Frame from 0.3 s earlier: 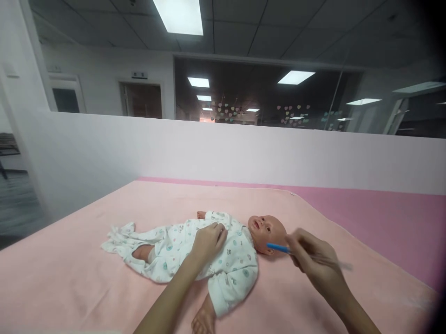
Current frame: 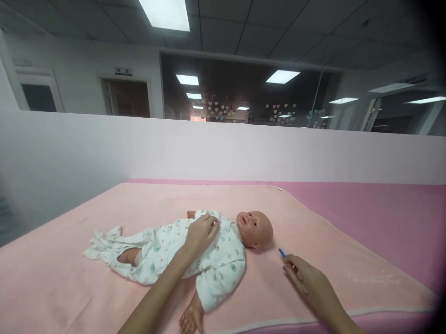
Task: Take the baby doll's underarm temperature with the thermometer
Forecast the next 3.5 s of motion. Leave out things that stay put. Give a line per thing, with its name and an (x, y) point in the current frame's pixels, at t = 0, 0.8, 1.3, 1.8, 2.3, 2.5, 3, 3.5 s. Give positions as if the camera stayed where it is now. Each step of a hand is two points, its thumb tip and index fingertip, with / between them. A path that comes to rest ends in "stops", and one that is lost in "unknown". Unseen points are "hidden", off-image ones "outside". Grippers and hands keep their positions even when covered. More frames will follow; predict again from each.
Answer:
left hand: (218, 221)/(219, 223) (228, 226)/(231, 227) (224, 224)/(227, 227) (224, 227)/(229, 225) (222, 227)/(225, 228) (222, 227)/(223, 228) (223, 228)/(228, 223) (224, 226)/(230, 223)
right hand: (287, 266)/(286, 269) (248, 231)/(234, 222) (230, 228)/(221, 219) (230, 229)/(222, 220) (227, 231)/(220, 221) (228, 231)/(220, 221) (229, 227)/(224, 219) (230, 226)/(225, 219)

